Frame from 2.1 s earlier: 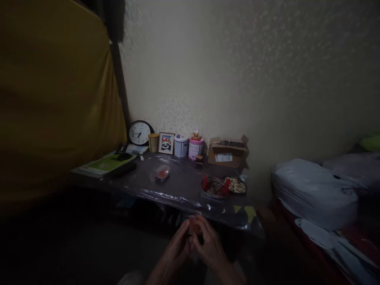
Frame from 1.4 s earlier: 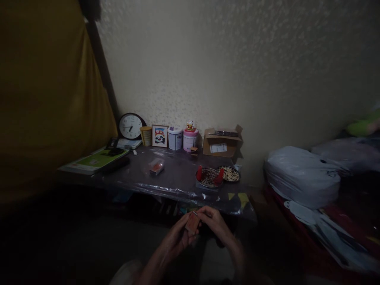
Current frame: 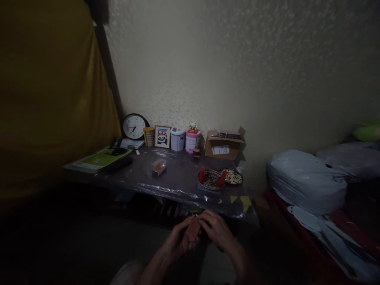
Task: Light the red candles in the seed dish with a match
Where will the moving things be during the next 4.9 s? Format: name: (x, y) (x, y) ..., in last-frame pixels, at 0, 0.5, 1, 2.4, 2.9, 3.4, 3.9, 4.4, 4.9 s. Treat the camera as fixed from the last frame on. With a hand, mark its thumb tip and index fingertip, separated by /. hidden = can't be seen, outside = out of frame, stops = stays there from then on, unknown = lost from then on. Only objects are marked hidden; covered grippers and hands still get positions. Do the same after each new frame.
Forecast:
wooden matchstick: hidden hidden hidden hidden hidden (199, 219) (199, 220) (200, 216) (200, 211)
right hand: (201, 221)/(196, 222) (203, 215)/(200, 217) (200, 221)/(197, 224) (201, 222)/(199, 228) (203, 223)/(201, 228) (207, 222)/(204, 224) (206, 223)/(201, 224) (207, 220)/(204, 223) (205, 216)/(202, 215)

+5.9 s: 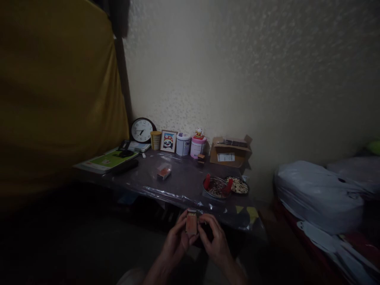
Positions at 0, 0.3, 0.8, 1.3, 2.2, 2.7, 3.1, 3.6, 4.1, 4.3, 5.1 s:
left hand: (187, 220)/(188, 210) (187, 221)/(190, 211) (189, 222)/(193, 213) (190, 222)/(194, 222) (190, 221)/(193, 217) (195, 228)/(196, 218) (190, 222)/(192, 218) (193, 225)/(194, 222) stops
right hand: (202, 227)/(200, 222) (195, 234)/(196, 218) (197, 236)/(198, 220) (197, 235)/(197, 224) (199, 233)/(199, 224) (201, 230)/(200, 222) (208, 220)/(206, 219) (207, 221)/(205, 220) (206, 222)/(202, 222) stops

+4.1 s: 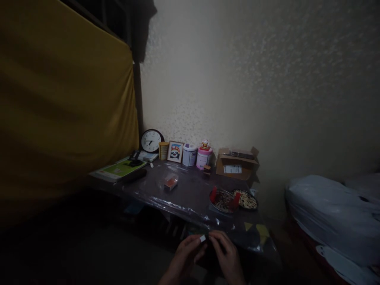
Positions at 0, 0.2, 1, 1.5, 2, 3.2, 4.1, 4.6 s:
small reddish-brown matchbox: (203, 241) (203, 241) (204, 243) (202, 232) (204, 238) (206, 239) (175, 257) (177, 257)
wooden matchstick: hidden hidden hidden (218, 227) (222, 228) (214, 235) (231, 216) (228, 212)
left hand: (199, 240)/(201, 239) (198, 240)/(200, 238) (198, 241)/(199, 241) (197, 228)/(199, 230) (198, 235)/(202, 236) (200, 239)/(202, 237) (173, 250)/(179, 247) (173, 256)/(177, 253)
right hand: (213, 238)/(209, 238) (212, 239)/(209, 237) (211, 240)/(209, 240) (224, 236)/(218, 231) (230, 233)/(225, 232) (223, 243)/(216, 240) (238, 221)/(234, 223) (234, 216)/(232, 217)

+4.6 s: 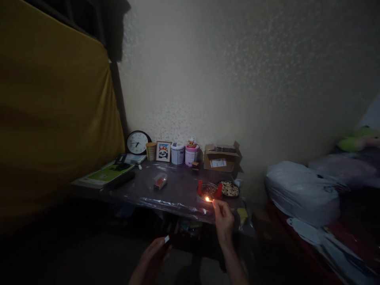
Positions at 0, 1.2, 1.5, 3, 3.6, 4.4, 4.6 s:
small reddish-brown matchbox: (166, 245) (167, 243) (174, 228) (177, 202) stops
wooden matchstick: (210, 200) (207, 192) (207, 187) (203, 181) (203, 182) (229, 187) (234, 188)
left hand: (162, 244)/(166, 241) (163, 237)/(168, 240) (169, 227)/(172, 229) (172, 201)/(175, 199) (173, 201)/(176, 199) stops
right hand: (215, 203)/(214, 205) (211, 195)/(211, 195) (211, 190)/(211, 190) (207, 182)/(207, 183) (207, 183)/(206, 184) unknown

